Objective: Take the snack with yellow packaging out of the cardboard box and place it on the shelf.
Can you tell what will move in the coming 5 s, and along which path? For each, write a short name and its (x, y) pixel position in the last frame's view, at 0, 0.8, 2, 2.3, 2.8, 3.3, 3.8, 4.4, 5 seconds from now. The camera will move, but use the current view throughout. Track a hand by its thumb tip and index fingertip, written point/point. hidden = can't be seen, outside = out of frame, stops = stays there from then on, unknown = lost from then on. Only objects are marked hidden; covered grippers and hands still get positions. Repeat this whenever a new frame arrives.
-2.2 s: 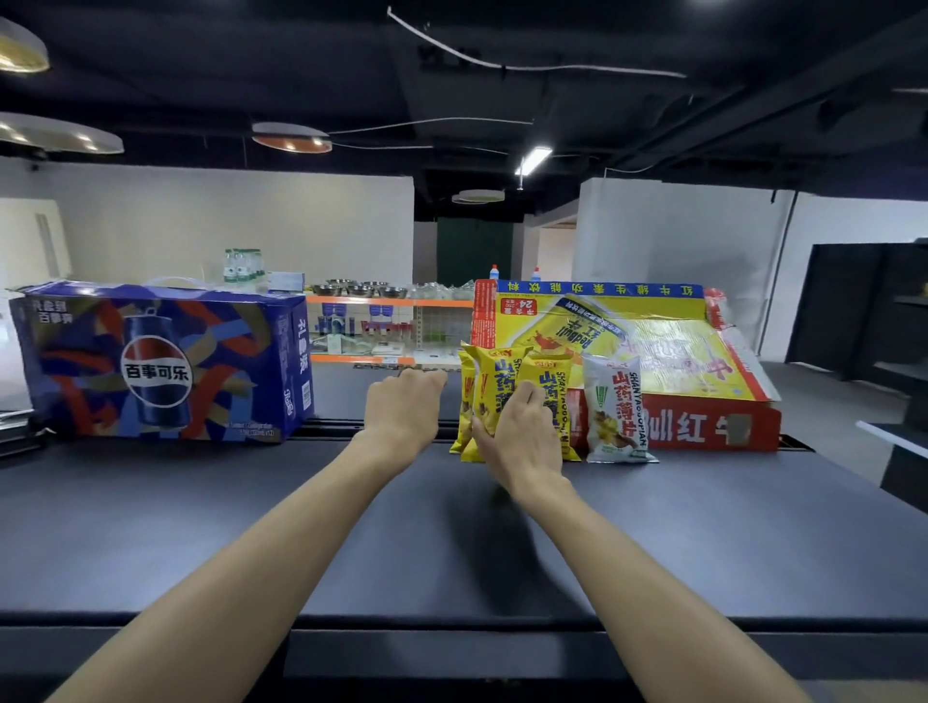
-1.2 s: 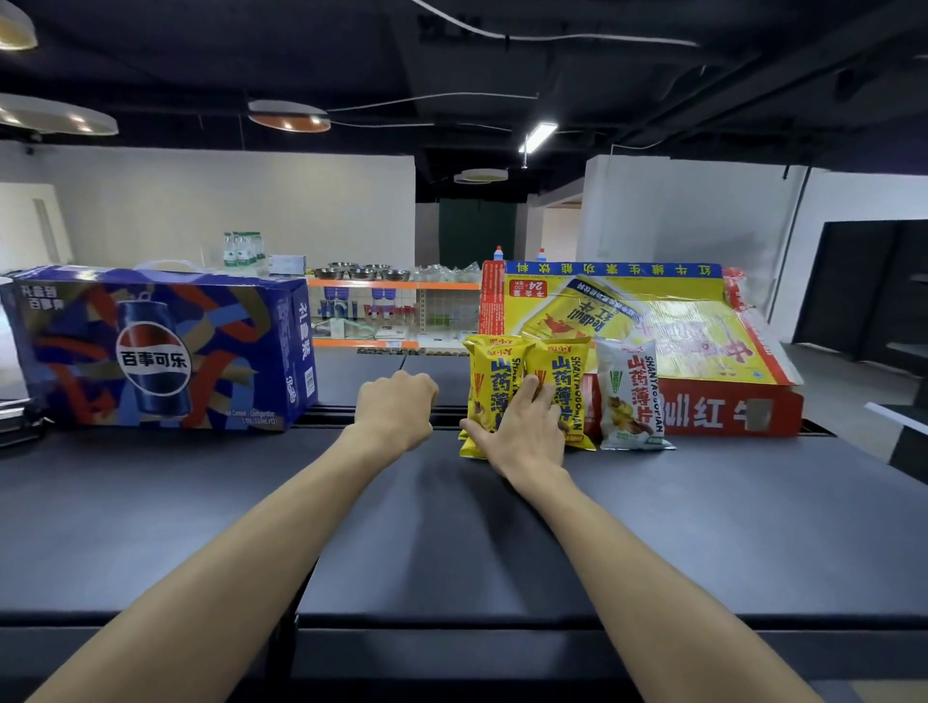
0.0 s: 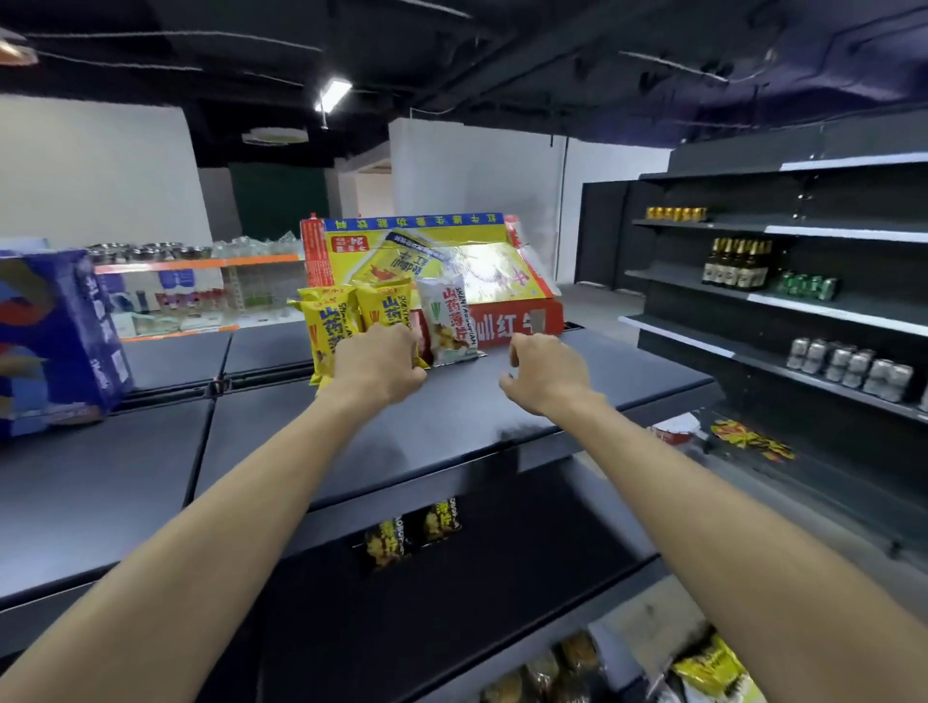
yellow snack bag: hidden (717, 663) (717, 663) (717, 663) (717, 663) (721, 661) (721, 664) (716, 688) outside
yellow snack bag: hidden (793, 697) (793, 697) (793, 697) (793, 697) (775, 691) (766, 688) outside outside
left hand: (417, 365)/(406, 363) (665, 383)/(647, 378) (761, 650)/(745, 635) (777, 685)/(763, 669) (752, 685)/(741, 660) (733, 690)/(711, 651) (730, 667)/(712, 650) (738, 699)/(709, 665) outside/(696, 669)
right hand: (506, 368)/(517, 359) (731, 399)/(733, 394) (831, 701)/outside outside outside/(803, 702) outside/(759, 687) outside/(757, 685) outside/(782, 692) outside

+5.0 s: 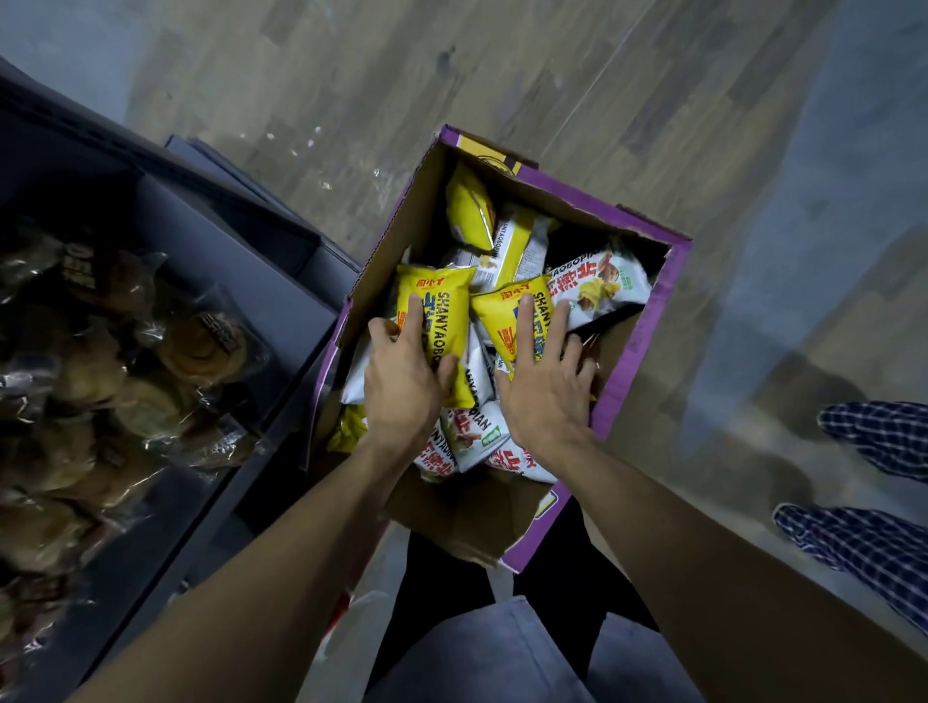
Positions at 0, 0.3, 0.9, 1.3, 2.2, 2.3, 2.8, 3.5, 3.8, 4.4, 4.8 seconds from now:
yellow snack bag: (435, 330) (437, 330) (423, 360) (379, 468) hidden hidden hidden hidden hidden hidden hidden
yellow snack bag: (518, 330) (518, 325) (517, 342) (522, 383) hidden hidden hidden hidden hidden hidden hidden
left hand: (451, 350)/(409, 290) (455, 347)/(411, 286) (445, 388)/(390, 323) (408, 505)/(315, 424) unknown
right hand: (493, 371)/(535, 297) (504, 353)/(547, 288) (507, 362)/(542, 295) (502, 438)/(553, 319) unknown

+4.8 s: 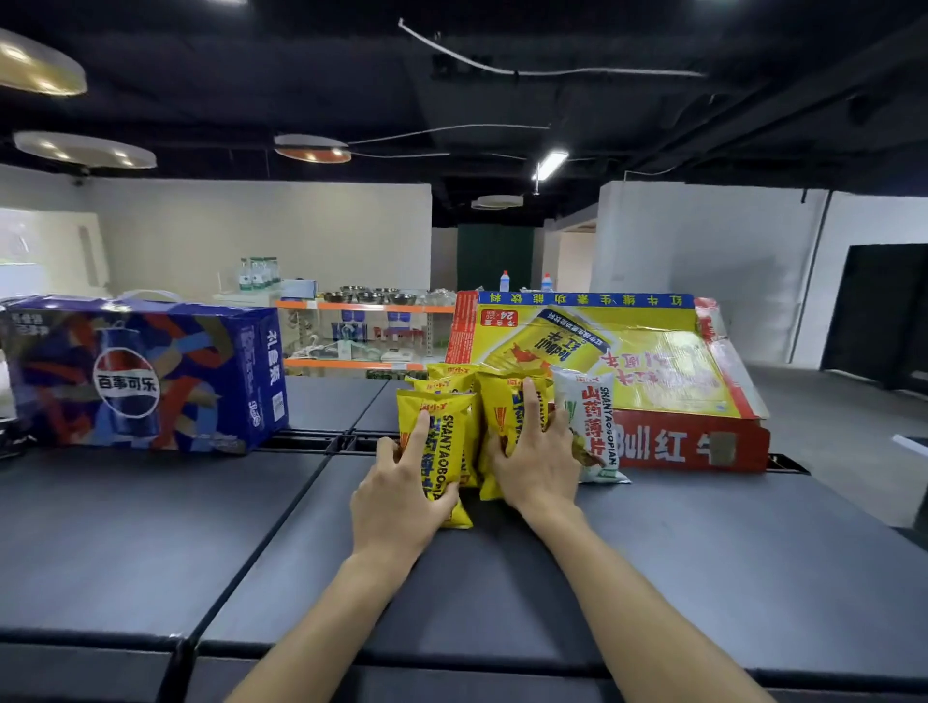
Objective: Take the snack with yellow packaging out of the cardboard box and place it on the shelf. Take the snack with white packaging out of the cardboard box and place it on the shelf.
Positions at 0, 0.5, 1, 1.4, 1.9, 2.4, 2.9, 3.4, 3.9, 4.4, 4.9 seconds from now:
left hand: (458, 476)/(421, 405) (450, 497)/(435, 417) (455, 489)/(431, 419) (461, 500)/(430, 419) (458, 502)/(437, 429) (493, 508)/(490, 496) (671, 572)/(655, 547) outside outside outside outside
right hand: (494, 427)/(532, 376) (490, 455)/(535, 381) (501, 472)/(527, 385) (483, 493)/(529, 387) (504, 476)/(532, 441) (551, 493)/(562, 477) (718, 534)/(736, 507) outside outside outside outside

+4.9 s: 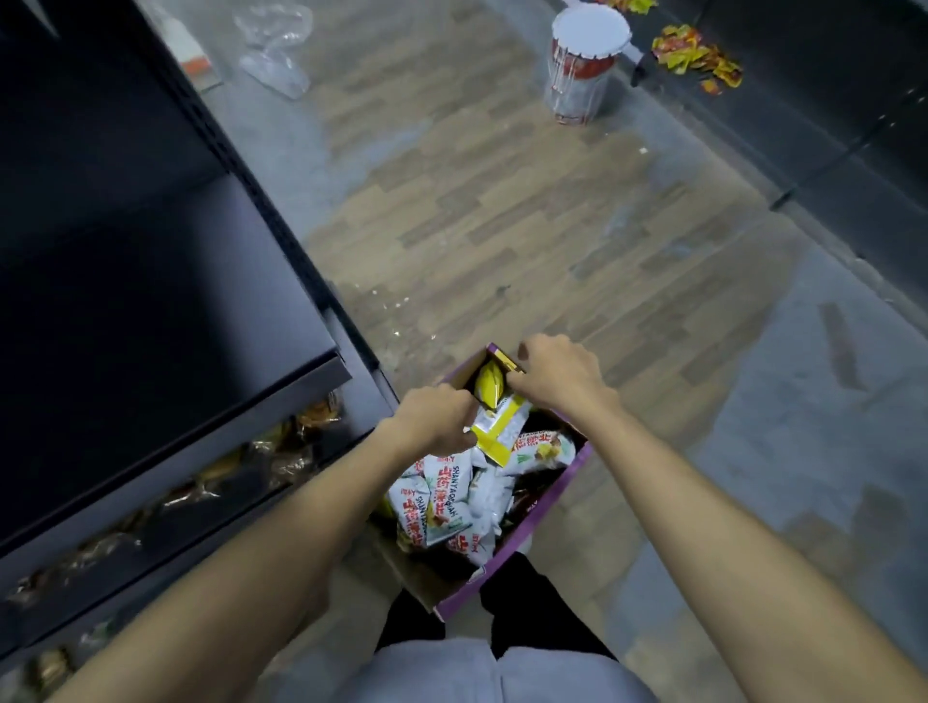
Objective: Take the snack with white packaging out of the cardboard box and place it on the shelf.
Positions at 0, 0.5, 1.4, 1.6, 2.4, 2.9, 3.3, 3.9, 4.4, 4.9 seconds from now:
white snack bag: (448, 490) (448, 490) (447, 491) (448, 481) (403, 472) (443, 453) (457, 437) (459, 434) (459, 444) (441, 453)
white snack bag: (448, 441) (448, 441) (448, 441) (448, 441) (446, 446) (495, 426) (501, 418) (501, 418) (502, 422) (510, 429)
left hand: (474, 431)/(467, 417) (465, 502)/(451, 491) (469, 502)/(442, 465) (450, 498)/(440, 468) (395, 479)/(398, 457) (434, 470)/(442, 442) (450, 452)/(454, 418) (475, 457)/(458, 407) (467, 464)/(456, 419) (462, 472)/(431, 435)
right hand: (517, 372)/(526, 358) (510, 463)/(517, 439) (496, 482)/(501, 464) (493, 478)/(498, 464) (450, 456)/(459, 440) (508, 429)/(507, 422) (501, 434)/(509, 406) (490, 441)/(505, 407) (494, 441)/(503, 410) (502, 453)/(511, 416)

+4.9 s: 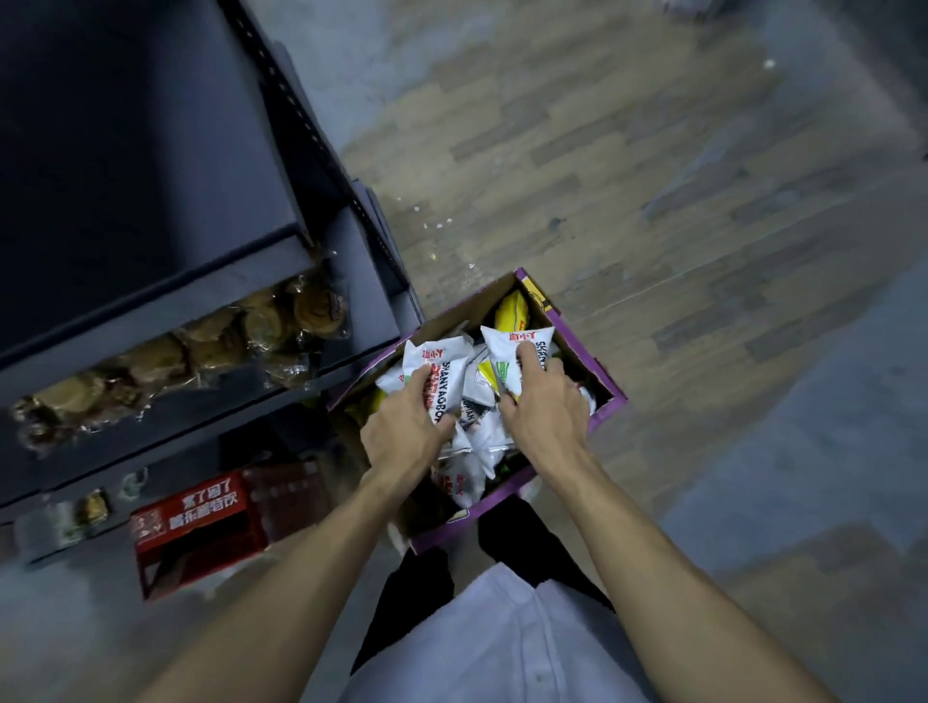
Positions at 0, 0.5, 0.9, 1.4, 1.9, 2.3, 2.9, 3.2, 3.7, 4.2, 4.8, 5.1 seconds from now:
white snack bag: (436, 383) (296, 468) outside outside hidden hidden hidden hidden hidden hidden hidden hidden
white snack bag: (518, 368) (373, 443) (15, 605) outside hidden hidden hidden hidden hidden hidden hidden hidden
left hand: (454, 406)/(426, 360) (293, 503)/(256, 445) outside unknown
right hand: (503, 394)/(523, 353) (355, 481)/(374, 427) outside unknown

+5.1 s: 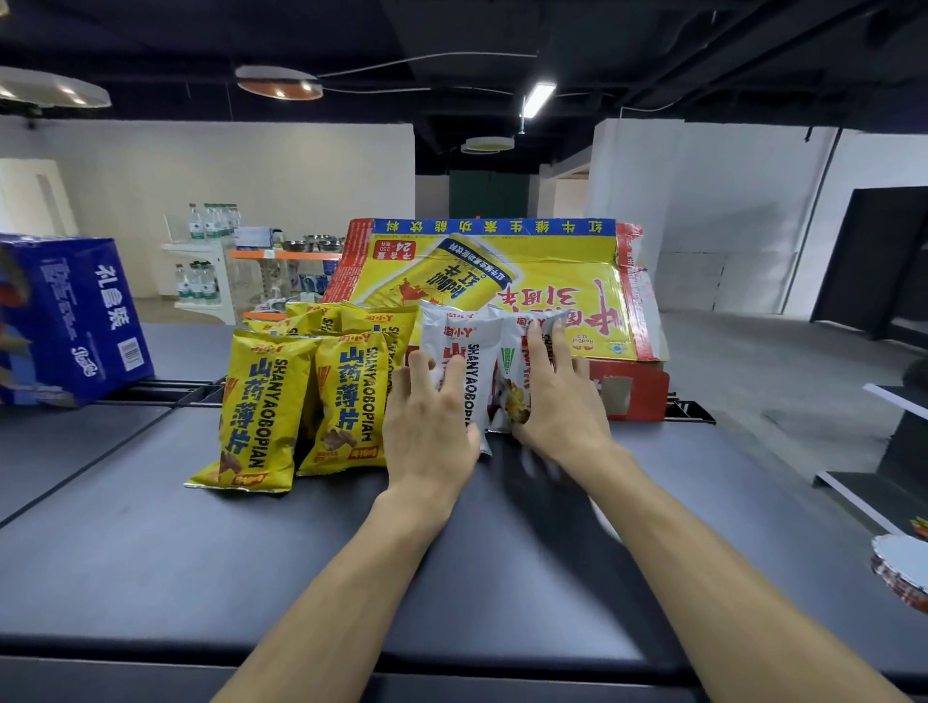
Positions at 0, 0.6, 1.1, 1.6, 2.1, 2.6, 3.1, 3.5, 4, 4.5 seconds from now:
left hand: (467, 428)/(453, 363) (477, 432)/(456, 360) (477, 438)/(472, 396) (706, 508)/(680, 451) outside outside outside outside outside outside
right hand: (513, 414)/(537, 321) (510, 417)/(530, 332) (595, 485)/(589, 408) (925, 656)/(883, 532) outside outside outside outside outside outside

